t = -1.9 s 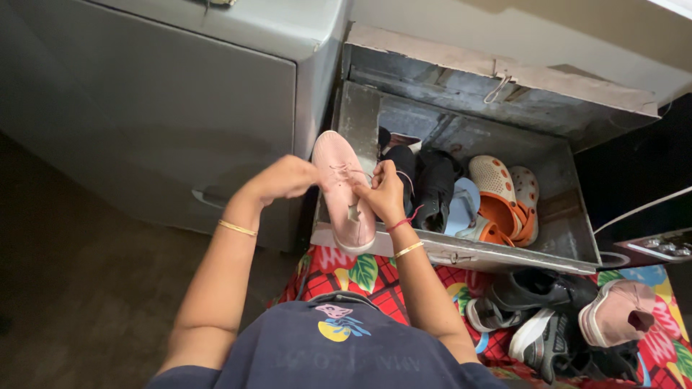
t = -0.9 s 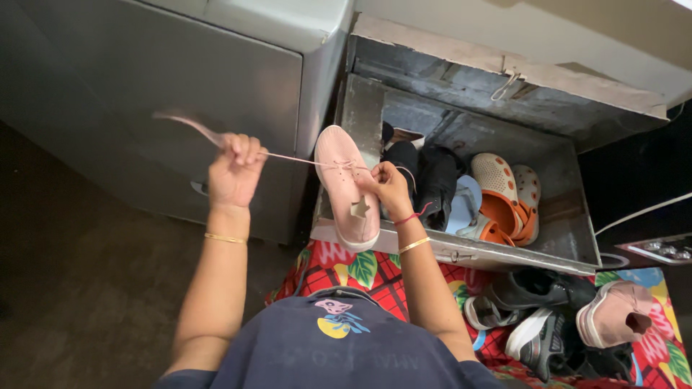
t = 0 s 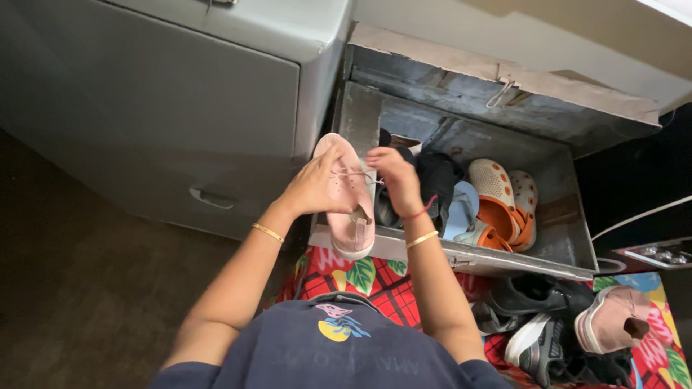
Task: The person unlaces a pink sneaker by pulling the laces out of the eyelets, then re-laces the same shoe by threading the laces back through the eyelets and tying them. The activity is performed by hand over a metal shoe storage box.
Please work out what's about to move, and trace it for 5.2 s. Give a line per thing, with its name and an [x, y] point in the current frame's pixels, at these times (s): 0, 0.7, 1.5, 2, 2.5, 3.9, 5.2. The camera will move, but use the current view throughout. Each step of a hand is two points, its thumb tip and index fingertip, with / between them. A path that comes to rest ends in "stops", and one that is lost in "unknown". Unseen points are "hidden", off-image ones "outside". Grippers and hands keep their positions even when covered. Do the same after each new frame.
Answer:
pink shoelace: [360, 176] [377, 182] [359, 175] [326, 166] [233, 182] [327, 163] hidden
left hand: [348, 211]/[338, 144] [347, 212]/[337, 146] [341, 173]/[339, 170] [296, 159]/[268, 167] [103, 172]/[100, 182] [324, 161]/[319, 161] [368, 224]/[364, 217]
right hand: [383, 165]/[377, 162] [402, 168]/[395, 179] [347, 192]/[372, 181] [361, 185]/[381, 183] [364, 186]/[382, 185] [355, 176]/[357, 165] [359, 201]/[368, 179]

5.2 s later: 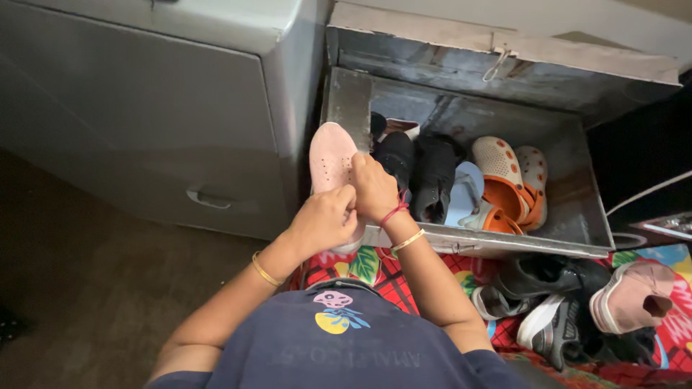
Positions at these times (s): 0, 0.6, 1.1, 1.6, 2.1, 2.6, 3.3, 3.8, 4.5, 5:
pink sneaker: [336, 178] [377, 126] [380, 147] [375, 145] [377, 149] [372, 152] [371, 153] [369, 152] [350, 119] [355, 129]
pink shoelace: hidden hidden [378, 181] [398, 193] [398, 183] [388, 194] [382, 198] [381, 203] [475, 178] [505, 206]
left hand: [353, 212]/[348, 206] [377, 182]/[357, 182] [369, 146]/[381, 134] [370, 145]/[382, 131] [374, 150]/[382, 135] [374, 151]/[378, 140] [380, 159]/[381, 150] [384, 158]/[386, 156] [357, 115]/[357, 101] [348, 113]/[354, 104]
right hand: [348, 189]/[355, 166] [372, 174]/[381, 181] [370, 191]/[370, 195] [406, 158]/[411, 155] [397, 163]/[403, 163] [391, 173]/[392, 166] [396, 169]/[401, 163] [395, 171]/[399, 165] outside outside

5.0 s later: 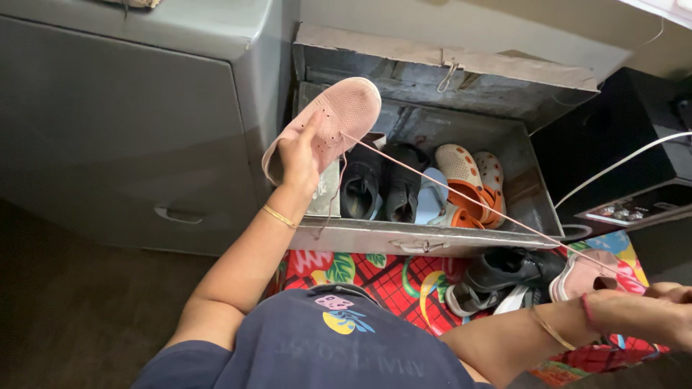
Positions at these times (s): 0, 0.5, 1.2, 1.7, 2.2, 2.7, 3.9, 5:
pink sneaker: [323, 129] [337, 146] [339, 149] [346, 150] [343, 151] [333, 149] [334, 160] [313, 161]
pink shoelace: [465, 196] [360, 181] [358, 195] [360, 194] [365, 194] [358, 198] [367, 206] [387, 165]
left hand: [316, 114]/[321, 106] [345, 135]/[350, 133] [360, 149]/[359, 148] [358, 143]/[361, 143] [364, 151]/[367, 153] [364, 147]/[358, 143] [370, 159]/[367, 151] [296, 134]/[319, 122]
right hand: outside [403, 168]/[404, 158] [370, 155]/[374, 155] [371, 160]/[374, 157] [378, 157]/[385, 142] [394, 150]/[396, 150] [385, 158]/[389, 154] [519, 168]/[520, 165]

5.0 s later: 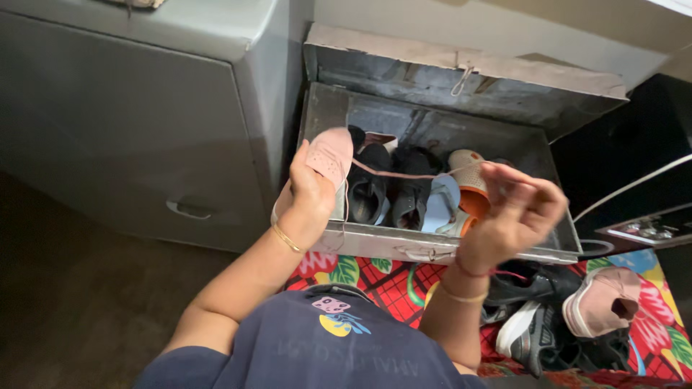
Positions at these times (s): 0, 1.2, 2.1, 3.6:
pink shoelace: [395, 175] [172, 145] [293, 141] [314, 153]
left hand: [307, 140]/[330, 129] [18, 105]/[35, 118] [283, 150]/[284, 143] [299, 170]/[296, 166]
right hand: [531, 183]/[533, 180] [324, 189]/[329, 190] [342, 156]/[330, 150] [336, 169]/[327, 165]

